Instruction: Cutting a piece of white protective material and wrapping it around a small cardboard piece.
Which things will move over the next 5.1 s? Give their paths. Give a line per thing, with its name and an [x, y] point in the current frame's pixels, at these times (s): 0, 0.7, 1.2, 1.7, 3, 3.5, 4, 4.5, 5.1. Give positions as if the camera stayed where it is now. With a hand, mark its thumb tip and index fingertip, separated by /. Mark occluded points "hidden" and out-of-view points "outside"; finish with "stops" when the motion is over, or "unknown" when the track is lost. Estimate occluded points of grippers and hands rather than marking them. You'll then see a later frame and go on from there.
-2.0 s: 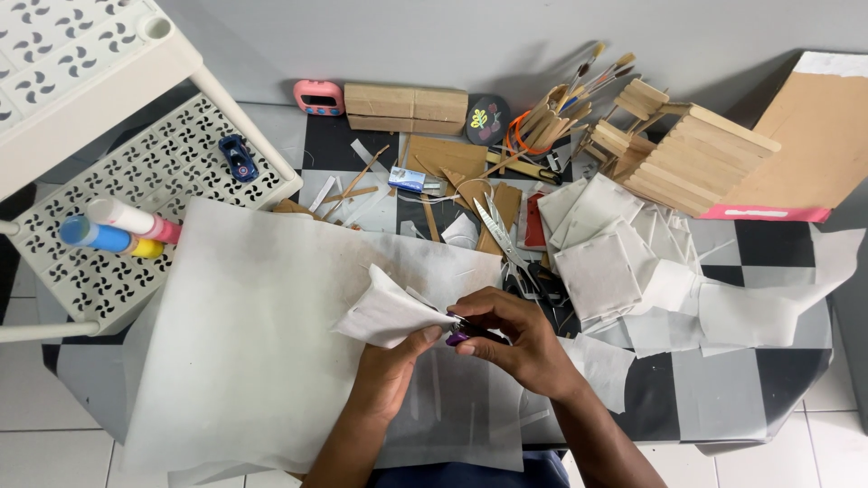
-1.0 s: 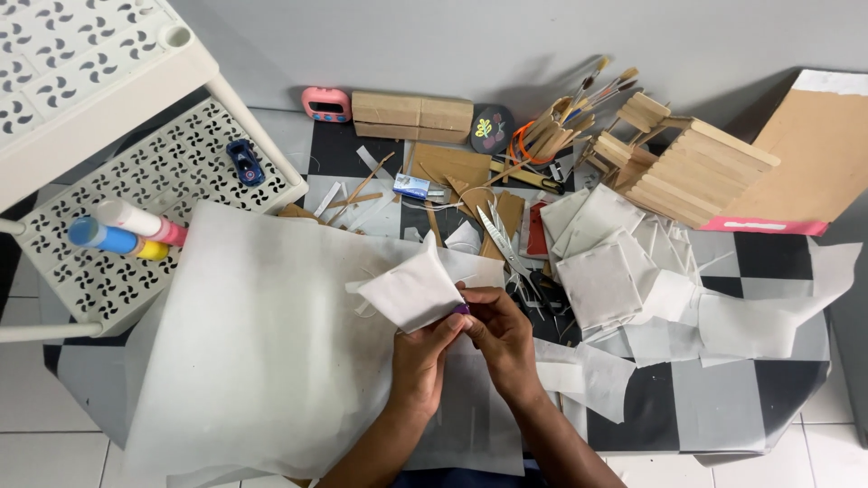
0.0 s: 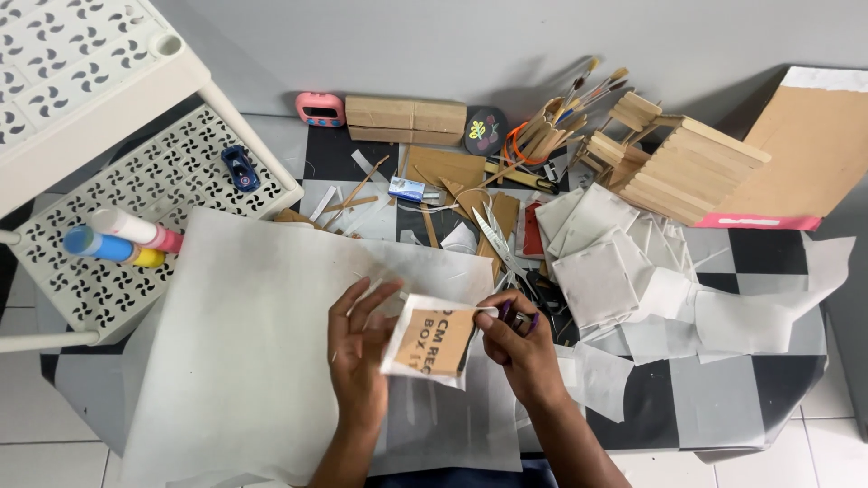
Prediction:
white-wrapped cardboard square: [433, 340] [425, 289] [428, 274] [411, 260] [419, 253] [412, 253] [416, 253] [414, 264] [412, 259]
small purple stapler: [517, 316] [510, 323] [506, 304] [487, 300] [457, 328] [461, 320] [469, 316] [479, 310] [459, 323]
left hand: [381, 323]/[369, 283] [447, 321]/[416, 283] [471, 360]/[428, 283] [447, 285]/[428, 269] [443, 282]/[442, 301] [435, 273]/[442, 276] [438, 273]/[445, 273] [437, 290]/[424, 259] [433, 281]/[435, 269]
right hand: [482, 318]/[484, 315] [473, 322]/[477, 309] [476, 294]/[477, 296] [458, 292]/[460, 289] [452, 295]/[446, 301] [448, 295]/[446, 289] [444, 298]/[457, 289] [452, 291]/[460, 284] [454, 295]/[445, 298]

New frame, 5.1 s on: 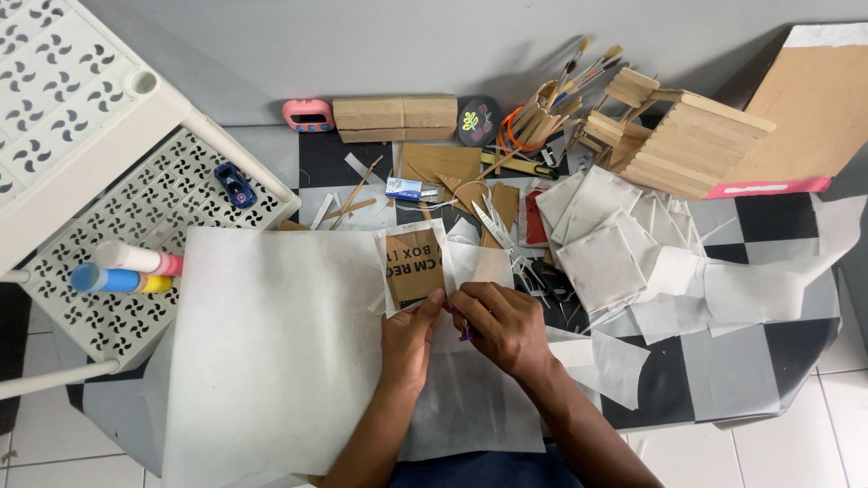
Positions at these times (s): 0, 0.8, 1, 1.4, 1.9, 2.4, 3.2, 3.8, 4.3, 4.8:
small purple stapler: [465, 327] [471, 333] [476, 320] [488, 305] [484, 307] [486, 303] [483, 304] [482, 300] [474, 319] [475, 328]
left hand: [436, 285]/[437, 272] [438, 283]/[446, 288] [438, 280]/[447, 284] [440, 281]/[449, 286] [448, 288]/[450, 295] [453, 290]/[446, 294] [450, 283]/[446, 287] [447, 287]/[438, 276] [451, 282]/[407, 279] [439, 282]/[446, 291]

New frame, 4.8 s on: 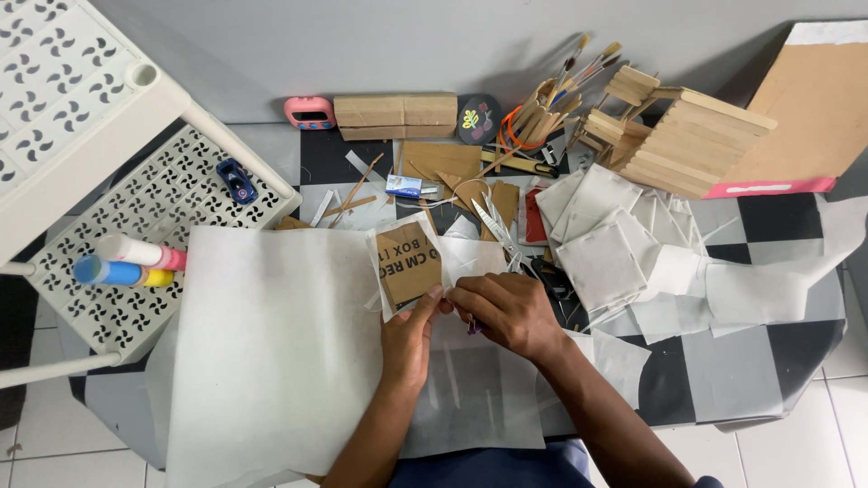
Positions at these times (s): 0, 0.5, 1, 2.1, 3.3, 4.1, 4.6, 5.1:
white-wrapped cardboard square: [408, 263] [407, 264] [392, 277] [445, 361] [428, 307] [445, 317] [451, 326] [455, 329]
small purple stapler: [473, 324] [480, 317] [478, 300] hidden [474, 365] [470, 359] [469, 372] [473, 374]
left hand: [438, 278]/[446, 288] [442, 282]/[448, 292] [438, 295]/[439, 299] [472, 390]/[462, 409] [449, 347]/[451, 346] [453, 350]/[439, 324] [460, 362]/[460, 353] [463, 366]/[462, 350]
right hand: [459, 294]/[451, 299] [457, 299]/[451, 297] [439, 297]/[443, 300] [491, 432]/[498, 434] [467, 384]/[451, 347] [457, 384]/[468, 360] [456, 397]/[474, 380] [458, 396]/[492, 393]

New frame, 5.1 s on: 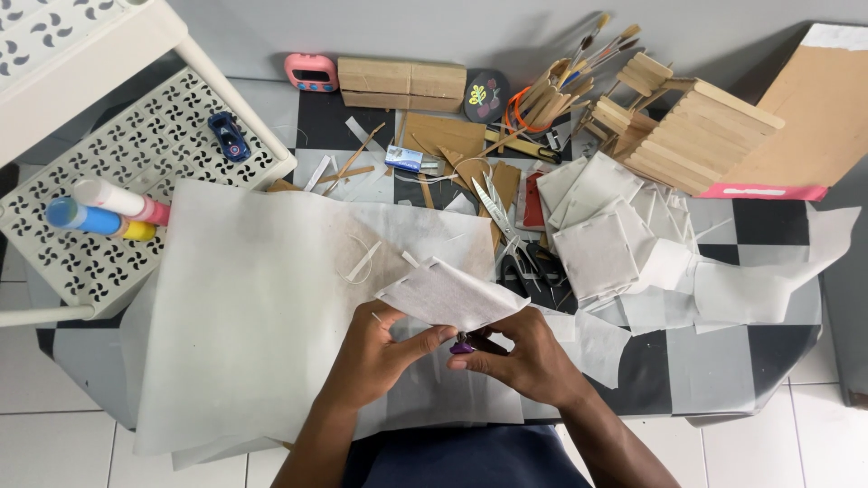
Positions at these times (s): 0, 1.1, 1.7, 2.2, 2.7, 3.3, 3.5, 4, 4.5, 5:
white-wrapped cardboard square: [449, 297] [422, 270] [447, 277] [448, 275] [447, 258] [444, 263] [428, 274] [423, 271] [419, 278] [416, 279]
small purple stapler: [462, 344] [523, 293] [544, 286] [537, 298] [504, 344] [501, 335] [492, 337] [499, 335] [503, 319] [505, 301]
left hand: [455, 333]/[454, 319] [429, 305]/[430, 304] [446, 302]/[445, 304] [447, 292]/[437, 280] [462, 295]/[468, 282] [469, 297]/[467, 284] [471, 294]/[463, 276] [466, 290]/[453, 265] [462, 291]/[458, 266] [461, 291]/[451, 274]
right hand: [447, 364]/[480, 364] [490, 303]/[501, 292] [505, 287]/[510, 274] [507, 293]/[508, 294] [487, 313]/[487, 306] [485, 307]/[483, 301] [485, 312]/[473, 302] [476, 306]/[477, 298] [475, 296]/[475, 294] [469, 295]/[474, 292]

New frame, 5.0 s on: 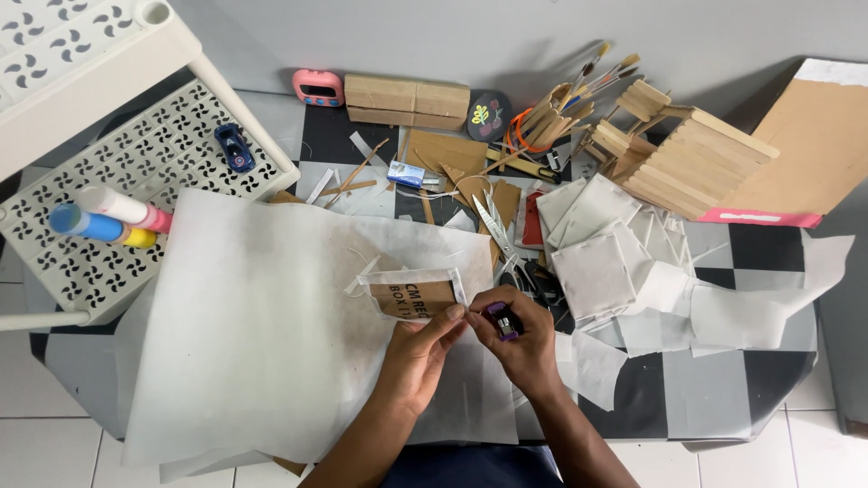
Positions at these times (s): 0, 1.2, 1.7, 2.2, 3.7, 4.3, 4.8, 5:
white-wrapped cardboard square: [415, 297] [424, 298] [449, 345] [442, 351] [452, 323] [451, 335] [444, 302] [430, 284]
small purple stapler: [503, 321] [514, 303] [498, 321] [487, 315] [508, 333] [497, 356] [545, 322] [518, 318]
left hand: [459, 310]/[450, 293] [357, 323]/[394, 296] [452, 328]/[454, 326] [447, 319]/[445, 315] [455, 318]/[467, 296] [456, 323]/[449, 325] [418, 337]/[363, 260] [453, 328]/[445, 284]
right hand: [467, 314]/[472, 311] [478, 305]/[480, 316] [463, 330]/[469, 327] [456, 314]/[458, 317] [474, 305]/[479, 299] [463, 328]/[470, 325] [509, 310]/[511, 322] [491, 307]/[491, 324]

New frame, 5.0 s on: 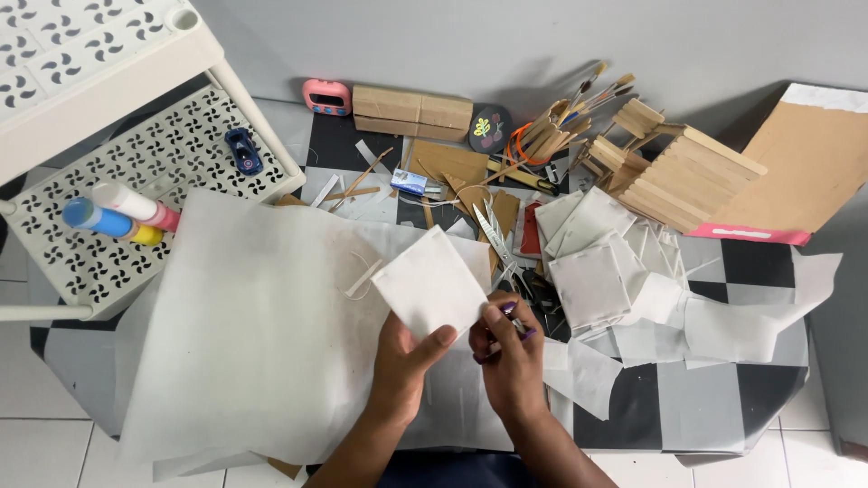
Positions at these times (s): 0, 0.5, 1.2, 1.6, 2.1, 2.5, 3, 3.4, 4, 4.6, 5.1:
white-wrapped cardboard square: [430, 286] [406, 294] [404, 303] [404, 305] [408, 300] [419, 290] [440, 304] [450, 283] [432, 276] [451, 294] [454, 296]
small purple stapler: [515, 321] [499, 331] [468, 330] [466, 334] [468, 323] [508, 319] [508, 313] [522, 307] [497, 312] [475, 330] [478, 333]
left hand: [453, 328]/[445, 286] [454, 317]/[446, 310] [450, 320]/[438, 296] [452, 322]/[443, 303] [448, 314]/[441, 303] [441, 314]/[440, 296] [456, 328]/[450, 305] [460, 316]/[450, 291] [445, 309]/[436, 292] [457, 328]/[443, 304] [458, 331]/[446, 306]
right hand: [489, 310]/[489, 327] [467, 318]/[465, 328] [460, 349]/[463, 313] [457, 351]/[462, 320] [455, 333]/[465, 321] [471, 320]/[488, 310] [468, 315]/[485, 310] [478, 302]/[501, 305] [468, 315]/[475, 308] [463, 342]/[464, 318] [465, 348]/[473, 334]

